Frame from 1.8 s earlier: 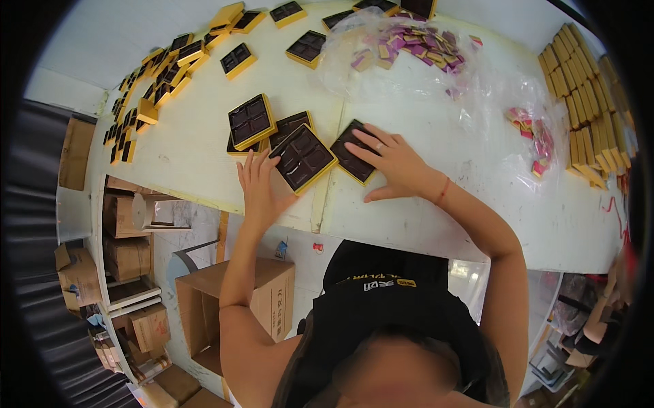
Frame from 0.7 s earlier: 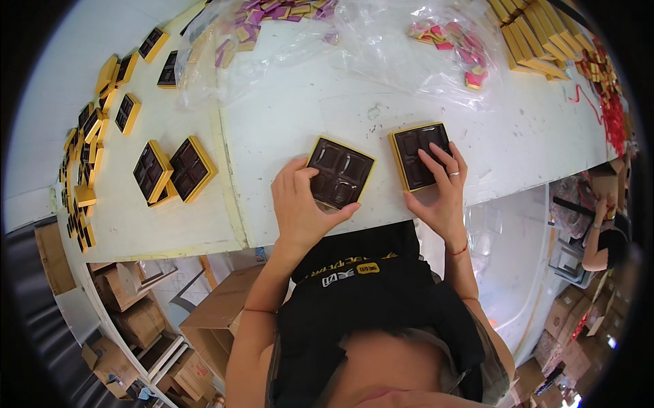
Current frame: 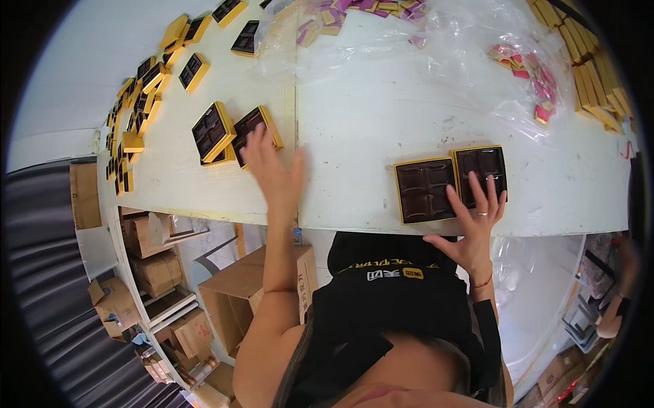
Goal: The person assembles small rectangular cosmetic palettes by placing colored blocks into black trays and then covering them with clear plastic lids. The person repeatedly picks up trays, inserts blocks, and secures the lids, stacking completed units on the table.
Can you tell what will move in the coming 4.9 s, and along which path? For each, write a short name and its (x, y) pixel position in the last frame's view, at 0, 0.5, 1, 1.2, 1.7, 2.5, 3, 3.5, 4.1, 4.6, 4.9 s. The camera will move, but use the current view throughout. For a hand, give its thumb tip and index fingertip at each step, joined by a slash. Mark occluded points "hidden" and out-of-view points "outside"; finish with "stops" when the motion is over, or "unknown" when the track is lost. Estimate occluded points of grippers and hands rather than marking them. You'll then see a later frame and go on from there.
black tray in gold box: (480, 175) (505, 172) stops
black tray in gold box: (426, 190) (449, 166) stops
black tray in gold box: (255, 135) (373, 158) (390, 161) stops
black tray in gold box: (213, 131) (213, 131) (221, 136) (312, 160) (328, 171) stops
purple and gold block: hidden hidden hidden hidden hidden (328, 29) (324, 43) (318, 125) (309, 156) stops
purple and gold block: hidden hidden hidden hidden hidden (381, 17) (356, 64) (355, 158) (332, 181) (336, 185) (335, 186)
left hand: (305, 155)/(283, 130) (375, 199)/(374, 175) (241, 159)/(229, 153) (310, 192)/(307, 183) (329, 85)/(332, 73) (341, 34)/(321, 25) (332, 47)/(320, 42) (316, 126)/(324, 112) (308, 161)/(316, 143) (317, 172)/(316, 148) (369, 33)/(371, 23)
right hand: (428, 232)/(450, 187) (443, 199)/(463, 166) (447, 199)/(471, 166) (447, 199)/(471, 167) (409, 137)/(405, 109) (382, 21)/(383, 13) (365, 70)/(357, 61) (358, 164)/(356, 149) (346, 185)/(349, 185) (350, 208)/(339, 189) (384, 33)/(381, 24)

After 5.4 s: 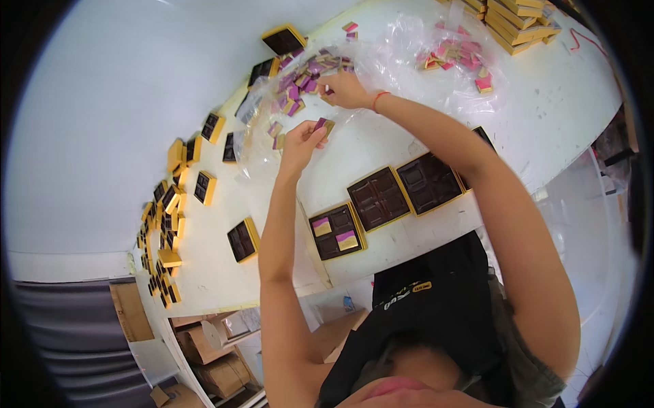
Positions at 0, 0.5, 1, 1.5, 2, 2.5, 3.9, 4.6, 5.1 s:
purple and gold block: (323, 128) (362, 191) (372, 198) (365, 203) stops
purple and gold block: (327, 90) (390, 202) (396, 217) stops
purple and gold block: hidden hidden hidden hidden (331, 103) (322, 120) (335, 121) (414, 171) (417, 177)
purple and gold block: hidden hidden hidden hidden hidden hidden (338, 80) (447, 179) (445, 190)
left hand: (328, 130)/(328, 125) (359, 194)/(367, 179) (374, 203)/(367, 192) (353, 75)/(346, 67) (339, 109)/(330, 107) (318, 122)/(316, 108) (331, 120)/(337, 113) (413, 175)/(409, 165) (431, 220)/(417, 175)
right hand: (330, 95)/(327, 92) (396, 205)/(385, 198) (395, 227)/(393, 209) (369, 81)/(364, 72) (366, 88)/(362, 84) (363, 95)/(356, 92) (342, 89)/(344, 82) (455, 173)/(442, 169) (464, 207)/(446, 189)

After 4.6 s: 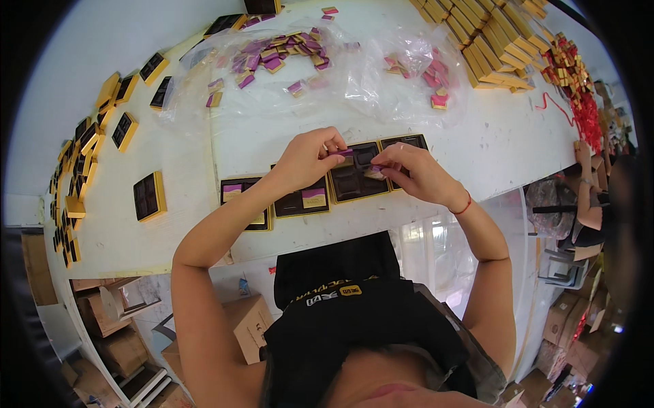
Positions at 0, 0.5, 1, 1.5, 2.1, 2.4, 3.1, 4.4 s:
purple and gold block: hidden hidden hidden (290, 79) (385, 132) (402, 141) (401, 152) (396, 159)
purple and gold block: hidden hidden hidden (333, 72) (425, 152) (422, 164) (419, 171) (418, 155)
left hand: (341, 161)/(339, 151) (348, 211)/(345, 162) (285, 68)/(275, 59) (283, 68)/(299, 68) (385, 123)/(383, 118) (394, 136)/(390, 128) (390, 152)/(386, 146) (383, 157)/(386, 146)
right hand: (385, 169)/(374, 161) (386, 205)/(372, 182) (308, 51)/(307, 44) (342, 71)/(326, 57) (430, 156)/(424, 139) (428, 165)/(423, 156) (425, 171)/(418, 164) (421, 160)/(424, 150)

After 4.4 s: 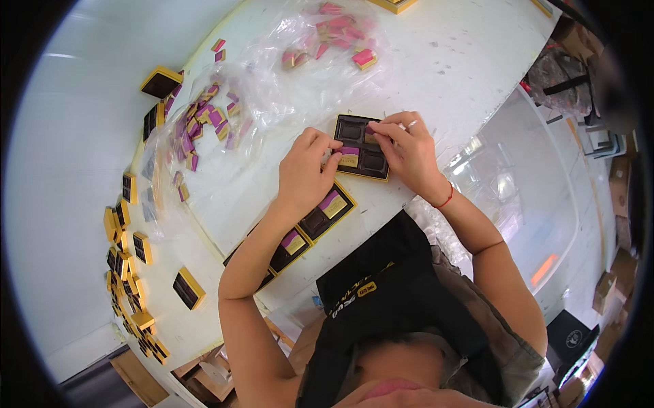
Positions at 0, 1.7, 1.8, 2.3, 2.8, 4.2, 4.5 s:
black tray in gold box: (363, 147) (360, 164) stops
purple and gold block: (347, 157) (356, 183) stops
purple and gold block: (373, 134) (359, 145) stops
pink and gold block: hidden (365, 40) (365, 39) (382, 145) (386, 150) (376, 170) (374, 168)
left hand: (338, 159)/(334, 146) (338, 154)/(342, 152) (330, 166)/(331, 149) (340, 159)/(338, 145) (340, 159)/(341, 149) (369, 199)/(345, 161) (310, 83)/(308, 77)
right hand: (379, 138)/(374, 127) (364, 47)/(362, 41) (367, 44)/(360, 33) (390, 141)/(381, 129) (396, 147)/(388, 135) (391, 172)/(378, 160) (325, 76)/(313, 69)

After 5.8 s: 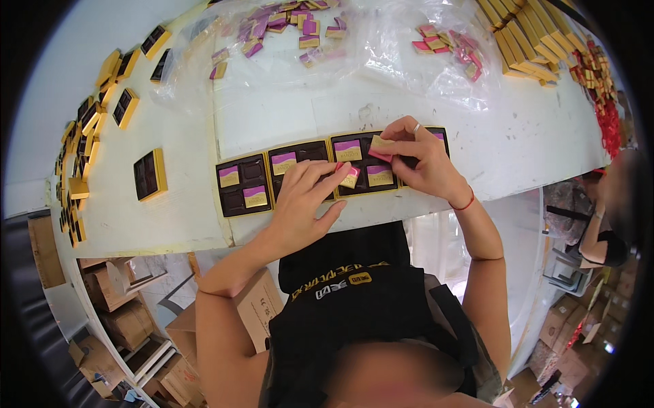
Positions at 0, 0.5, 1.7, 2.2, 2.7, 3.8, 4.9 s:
left hand: (338, 205)/(349, 167) (351, 218)/(350, 175) (353, 209)/(359, 176) (351, 210)/(358, 179) (353, 211)/(357, 181) (352, 212)/(358, 194) (436, 64)/(438, 56)
right hand: (392, 158)/(377, 152) (389, 153)/(381, 141) (377, 154)/(365, 140) (379, 167)/(373, 157) (385, 173)/(376, 155) (424, 65)/(420, 54) (439, 64)/(442, 51)

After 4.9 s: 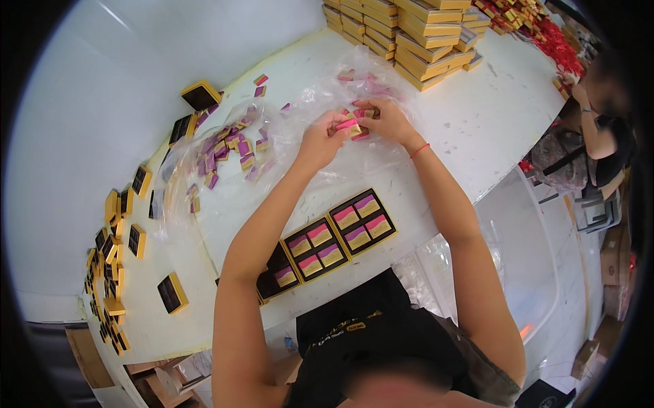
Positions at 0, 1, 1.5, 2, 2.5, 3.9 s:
pink and gold block: (348, 128) (251, 294) (253, 289) (256, 286) (256, 286) hidden
pink and gold block: hidden (360, 117) (270, 253) (271, 259) stops
left hand: (348, 130)/(348, 119) (268, 282)/(264, 271) (287, 303)/(281, 283) (290, 302)/(280, 286) (304, 291)/(301, 283) (258, 309)/(239, 296)
right hand: (357, 123)/(357, 107) (363, 106)/(366, 97) (284, 247)/(282, 242) (313, 206)/(306, 197) (358, 132)/(363, 129) (246, 277)/(240, 275)

